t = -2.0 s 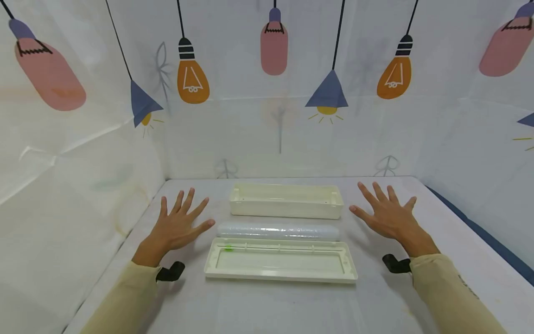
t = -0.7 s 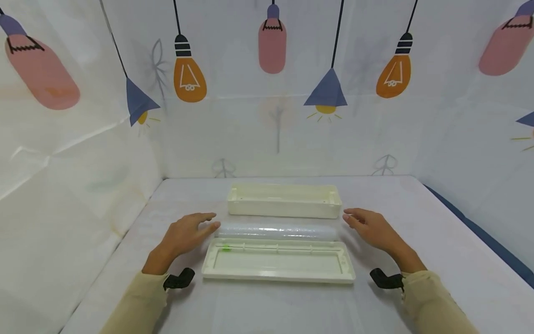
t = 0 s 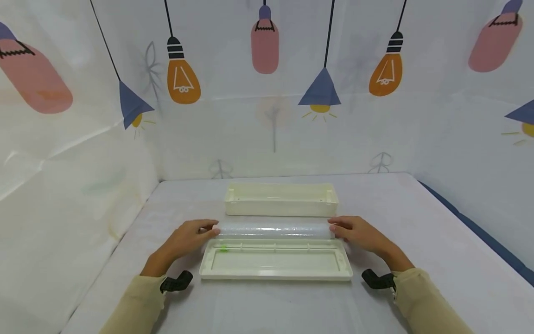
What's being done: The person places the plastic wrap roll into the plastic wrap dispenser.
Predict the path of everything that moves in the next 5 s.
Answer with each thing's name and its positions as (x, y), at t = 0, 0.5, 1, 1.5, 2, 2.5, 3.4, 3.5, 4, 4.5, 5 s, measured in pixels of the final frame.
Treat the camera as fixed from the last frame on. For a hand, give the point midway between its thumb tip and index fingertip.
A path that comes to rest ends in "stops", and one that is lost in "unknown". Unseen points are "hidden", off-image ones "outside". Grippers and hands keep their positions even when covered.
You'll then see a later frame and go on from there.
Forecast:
clear plastic wrap roll: (274, 230) (274, 230) (274, 230) (273, 228) (273, 225) (275, 221) (277, 213) (277, 212) (278, 209) (279, 203) (279, 196)
left hand: (218, 229) (219, 232) (218, 230) (217, 226) (217, 224) (221, 220) (223, 211) (223, 210) (222, 206) (224, 200) (223, 192)
right hand: (332, 227) (329, 231) (329, 231) (330, 227) (332, 225) (335, 220) (336, 215) (336, 214) (336, 209) (338, 204) (337, 197)

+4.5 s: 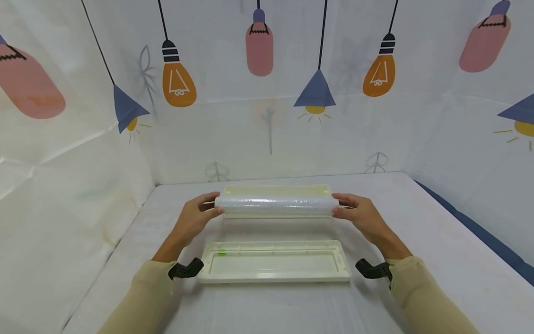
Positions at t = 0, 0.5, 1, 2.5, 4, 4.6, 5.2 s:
clear plastic wrap roll: (276, 204) (276, 197) (276, 193) (276, 189) (277, 189) (276, 190) (277, 194)
left hand: (220, 202) (219, 195) stops
right hand: (335, 205) (333, 197) (334, 193) (330, 187) stops

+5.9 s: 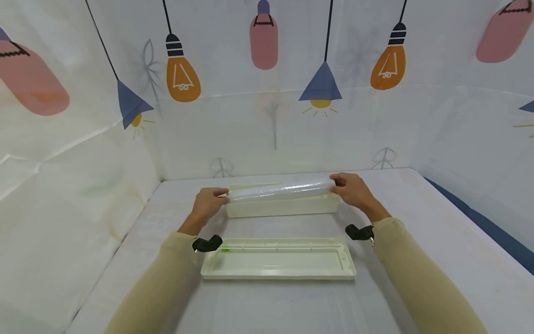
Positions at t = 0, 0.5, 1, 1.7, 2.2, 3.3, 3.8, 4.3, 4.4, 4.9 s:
white dispenser lid with green label: (279, 259) (279, 259) (279, 259) (279, 259) (279, 259) (278, 258) (280, 255) (281, 250) (280, 248) (279, 241)
left hand: (227, 196) (226, 197) (226, 199) (218, 210) (217, 222) (216, 241) (218, 238) (217, 230) (217, 227) (214, 220)
right hand: (333, 183) (333, 184) (336, 185) (345, 208) (344, 223) (343, 244) (344, 238) (344, 232) (344, 230) (345, 225)

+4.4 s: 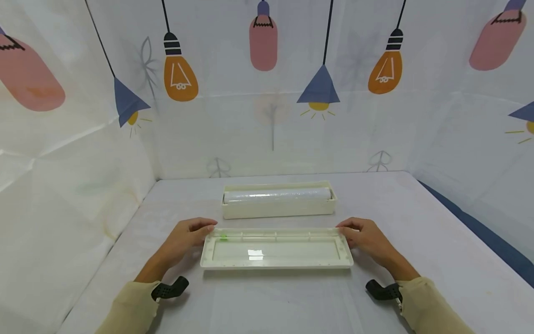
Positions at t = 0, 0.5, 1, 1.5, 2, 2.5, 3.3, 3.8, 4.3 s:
white dispenser lid with green label: (276, 249) (275, 242) (278, 239) (281, 233) (280, 228) (279, 217) (283, 198) (282, 190) (279, 183)
left hand: (213, 227) (211, 220) (211, 226) (215, 222) (215, 217) (214, 208) (217, 191) (214, 185) (215, 182)
right hand: (340, 231) (341, 227) (345, 220) (349, 213) (350, 210) (347, 203) (353, 187) (352, 179) (350, 177)

